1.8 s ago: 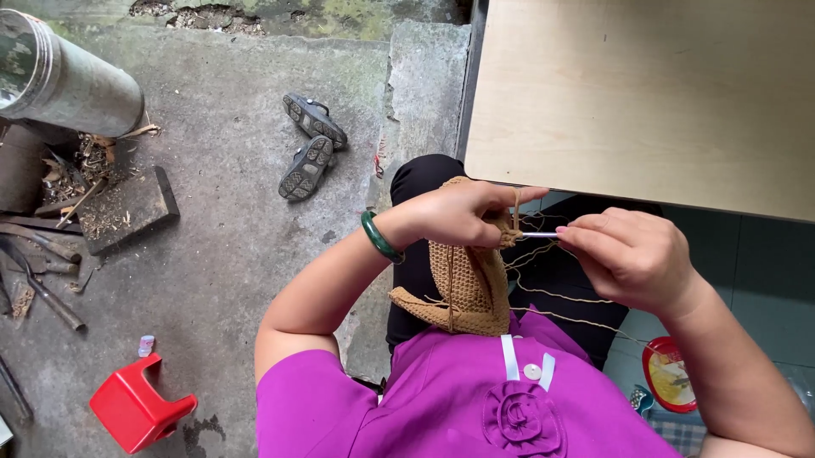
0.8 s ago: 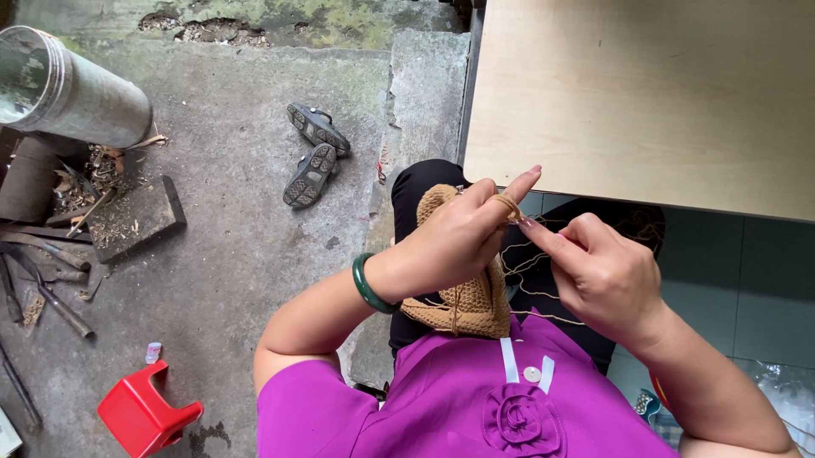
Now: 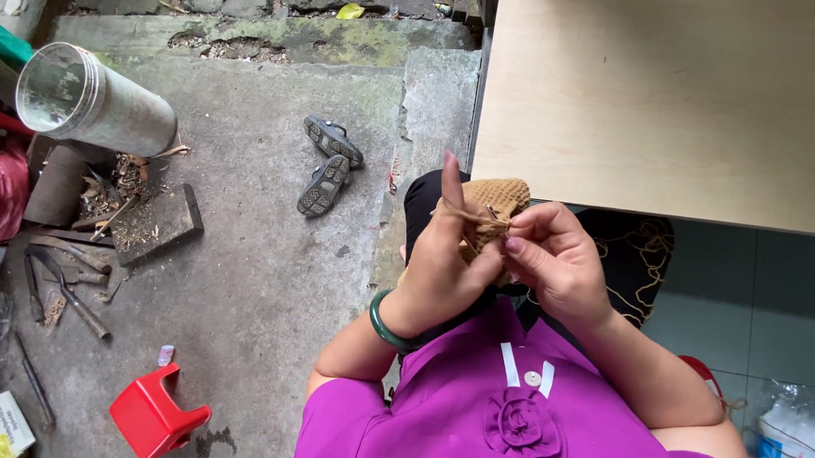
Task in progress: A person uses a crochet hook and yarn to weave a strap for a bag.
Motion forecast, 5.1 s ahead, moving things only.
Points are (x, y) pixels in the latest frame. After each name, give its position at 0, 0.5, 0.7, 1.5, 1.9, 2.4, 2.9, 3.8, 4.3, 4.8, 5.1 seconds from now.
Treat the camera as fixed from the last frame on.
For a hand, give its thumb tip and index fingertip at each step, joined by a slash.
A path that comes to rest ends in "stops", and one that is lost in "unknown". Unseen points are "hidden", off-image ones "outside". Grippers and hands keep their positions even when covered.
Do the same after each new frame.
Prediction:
tan crocheted bag with strap: (492, 210) (507, 228) (507, 228) (480, 220) (471, 303) (466, 301) (465, 299) (549, 240) (670, 60) (476, 287) (485, 276)
crochet hook with pink handle: (502, 225) (525, 229) (531, 238) (529, 234) (555, 251) (556, 268) (558, 269) (632, 187) (588, 188) (547, 189) (508, 205)
tan yarn strand: (463, 212) (478, 198) (490, 203) (510, 215) (513, 222) (521, 238) (517, 241) (521, 265) (380, 232) (292, 254) (413, 233)
left hand: (495, 243)/(447, 155) (501, 242)/(471, 147) (497, 245)/(495, 227) (531, 262)/(536, 167) (518, 270)/(532, 176) (504, 276)/(555, 228) (495, 268)/(523, 267) (420, 333)/(464, 301) (216, 327)/(224, 322) (161, 292)/(165, 269) (382, 215)/(367, 182)
right hand: (511, 240)/(515, 222) (541, 235)/(527, 231) (557, 253)/(538, 246) (545, 247)/(535, 238) (568, 254)/(563, 252) (573, 278)/(573, 271) (573, 279)/(575, 272) (625, 208)/(631, 203) outside (548, 216)/(547, 211) (507, 225)/(499, 221)

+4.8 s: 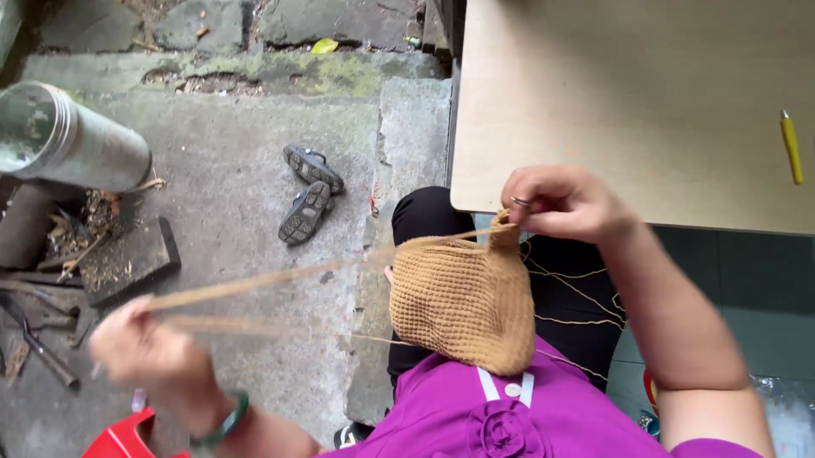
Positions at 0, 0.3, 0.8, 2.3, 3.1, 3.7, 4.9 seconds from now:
tan crocheted bag with strap: (461, 300) (469, 290) (473, 296) (479, 303) (446, 275) (490, 307) (487, 314)
crochet hook with pink handle: (522, 204) (487, 220) (475, 245) (517, 264) (554, 281) (539, 266) (547, 270)
tan yarn strand: (280, 276) (398, 251) (439, 275) (493, 239) (506, 283) (491, 238) (510, 253)
left hand: (144, 323)/(148, 299) (367, 235)/(351, 204) (439, 293)/(457, 286) (500, 279)/(496, 196) (511, 284)/(541, 244) (508, 279)/(499, 209) (504, 291)/(522, 224)
right hand: (524, 229)/(523, 224) (487, 240)/(479, 236) (485, 264)/(468, 226) (547, 274)/(526, 265) (556, 288)/(528, 271) (559, 282)/(545, 273) (569, 278)/(557, 273)

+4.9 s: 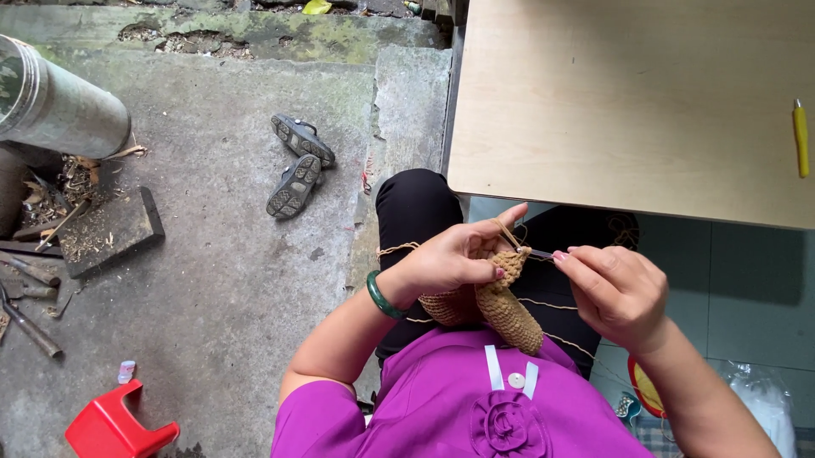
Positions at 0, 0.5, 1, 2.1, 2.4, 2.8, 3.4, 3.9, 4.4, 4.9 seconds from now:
tan crocheted bag with strap: (481, 298) (479, 294) (479, 294) (483, 302) (452, 255) (447, 258) (489, 299) (494, 309) (490, 301) (486, 305)
crochet hook with pink handle: (546, 254) (553, 266) (549, 264) (530, 262) (560, 272) (543, 261) (547, 253) (544, 268) (549, 259) (553, 289)
tan yarn strand: (508, 235) (520, 244) (520, 243) (522, 243) (522, 255) (526, 265) (510, 225) (529, 245) (521, 240) (526, 271)
left hand: (500, 275)/(522, 205) (493, 272)/(544, 240) (496, 273)/(546, 231) (501, 279)/(545, 230) (517, 268)/(550, 226) (523, 259)/(562, 227) (520, 262)/(527, 229) (515, 284)/(558, 222) (517, 286)/(539, 218) (502, 295)/(550, 270)
right hand: (569, 263)/(556, 257) (583, 271)/(569, 265) (577, 282)/(563, 264) (576, 285)/(536, 264) (581, 289)/(543, 259) (560, 276)/(537, 263) (569, 270)/(556, 260) (552, 277)/(532, 258) (568, 267)/(560, 261) (588, 295)/(568, 286)

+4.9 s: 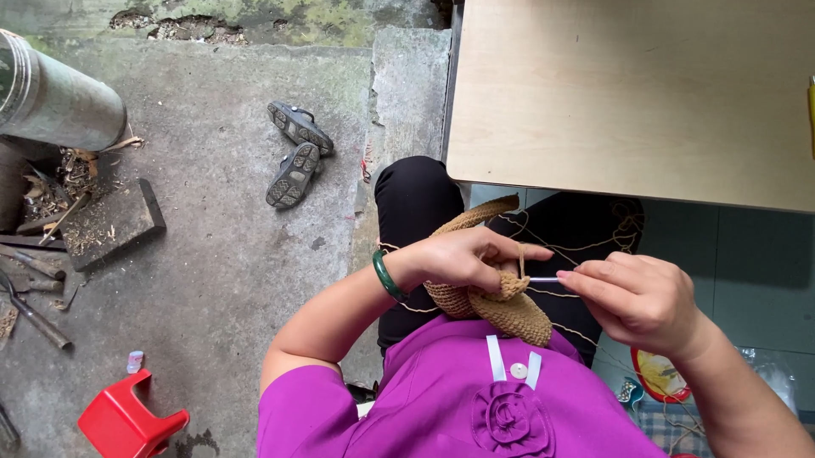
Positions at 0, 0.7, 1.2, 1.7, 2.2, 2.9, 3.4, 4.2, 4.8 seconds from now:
tan crocheted bag with strap: (481, 296) (480, 296) (483, 297) (516, 281) (485, 247) (436, 284) (438, 286) (441, 291) (457, 289)
crochet hook with pink handle: (549, 279) (547, 274) (539, 259) (548, 266) (507, 249) (485, 217) (482, 219) (505, 237) (499, 232)
tan yarn strand: (521, 261) (519, 253) (522, 235) (516, 245) (474, 232) (460, 207) (450, 228) (467, 217) (471, 221)
left hand: (497, 286)/(546, 260) (493, 283)/(549, 247) (505, 279)/(525, 259) (509, 263)/(549, 224) (502, 260)/(480, 180) (469, 258)/(466, 173) (474, 239)/(476, 201) (478, 250)/(479, 230) (502, 241)/(477, 178)
right hand: (584, 284)/(564, 276) (578, 283)/(561, 274) (550, 270)/(535, 252) (592, 277)/(550, 257) (562, 264)/(519, 247) (500, 231)/(489, 220) (502, 231)/(490, 221) (526, 237)/(500, 225) (514, 245)/(495, 227)

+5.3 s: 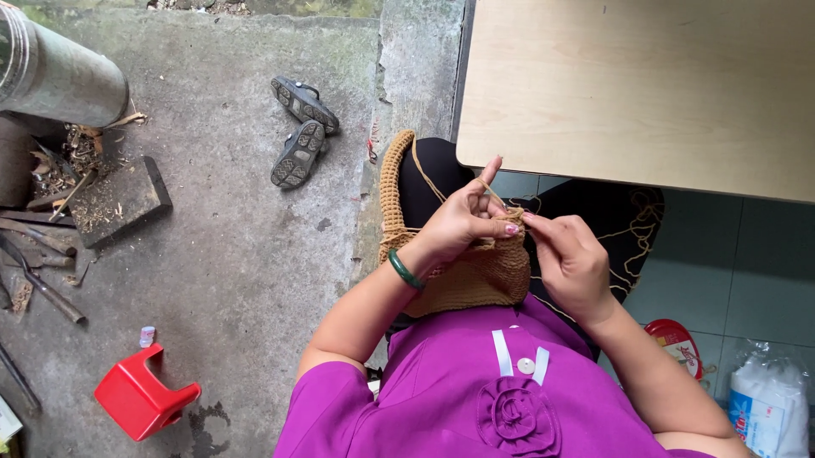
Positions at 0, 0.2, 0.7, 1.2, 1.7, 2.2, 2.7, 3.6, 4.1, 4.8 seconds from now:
tan crocheted bag with strap: (469, 277) (473, 278) (483, 278) (473, 277) (468, 279) (473, 280) (464, 280) (463, 280) (485, 288) (479, 273)
crochet hook with pink handle: (525, 221) (530, 225) (529, 227) (534, 221) (544, 237) (530, 222) (543, 230) (527, 230) (549, 243) (536, 223)
tan yarn strand: (494, 195) (494, 195) (481, 207) (494, 194) (504, 203) (509, 206) (512, 209) (518, 214) (516, 226) (500, 194)
left hand: (516, 234)/(496, 156) (523, 230)/(490, 139) (520, 231)/(481, 160) (514, 231)/(490, 153) (505, 236)/(519, 159) (526, 248)/(520, 164) (511, 257)/(532, 181) (517, 257)/(518, 242) (516, 242)/(542, 199) (520, 235)/(503, 164)
right hand: (535, 231)/(524, 216) (537, 234)/(530, 214) (535, 235)/(542, 204) (554, 233)/(539, 225) (563, 243)/(547, 233) (533, 237)/(529, 215) (568, 234)/(555, 229) (554, 248)/(534, 232) (575, 250)/(534, 226) (538, 228)/(536, 216)

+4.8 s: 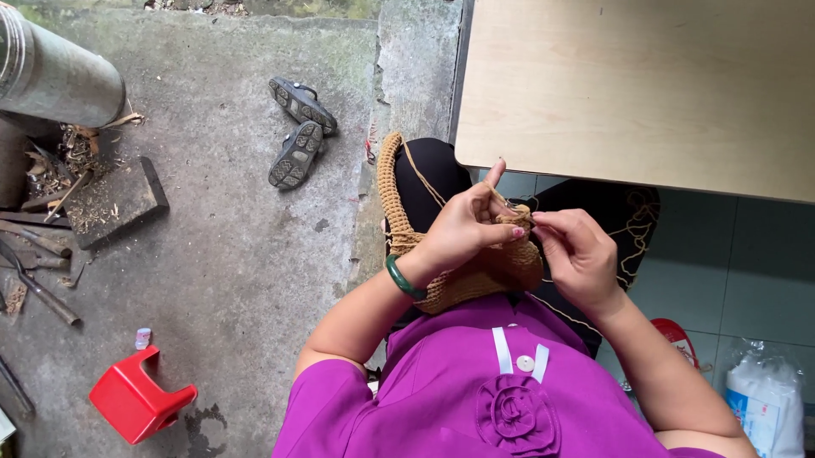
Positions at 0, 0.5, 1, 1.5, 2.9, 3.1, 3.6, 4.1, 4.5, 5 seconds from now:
tan crocheted bag with strap: (476, 274) (478, 285) (472, 279) (464, 280) (466, 280) (468, 283) (480, 286) (427, 258) (477, 276) (479, 286)
crochet hook with pink handle: (534, 223) (545, 234) (540, 225) (549, 247) (540, 235) (526, 229) (550, 243) (531, 227) (533, 228) (546, 240)
tan yarn strand: (498, 195) (516, 206) (508, 205) (519, 231) (520, 215) (516, 214) (517, 221) (514, 222) (498, 204) (513, 212)
left hand: (517, 235)/(501, 165) (513, 238)/(542, 198) (519, 244)/(516, 222) (499, 258)/(539, 238) (511, 254)/(522, 239) (524, 258)/(532, 234) (514, 249)/(537, 195) (522, 235)/(536, 188) (518, 242)/(514, 194) (513, 246)/(530, 223)
right hand: (535, 228)/(533, 216) (561, 247)/(544, 227) (544, 231)/(543, 218) (580, 247)/(565, 244) (551, 245)/(539, 222) (555, 241)/(537, 230) (574, 248)/(540, 230) (547, 242)/(526, 227) (533, 237)/(535, 223) (562, 253)/(547, 236)

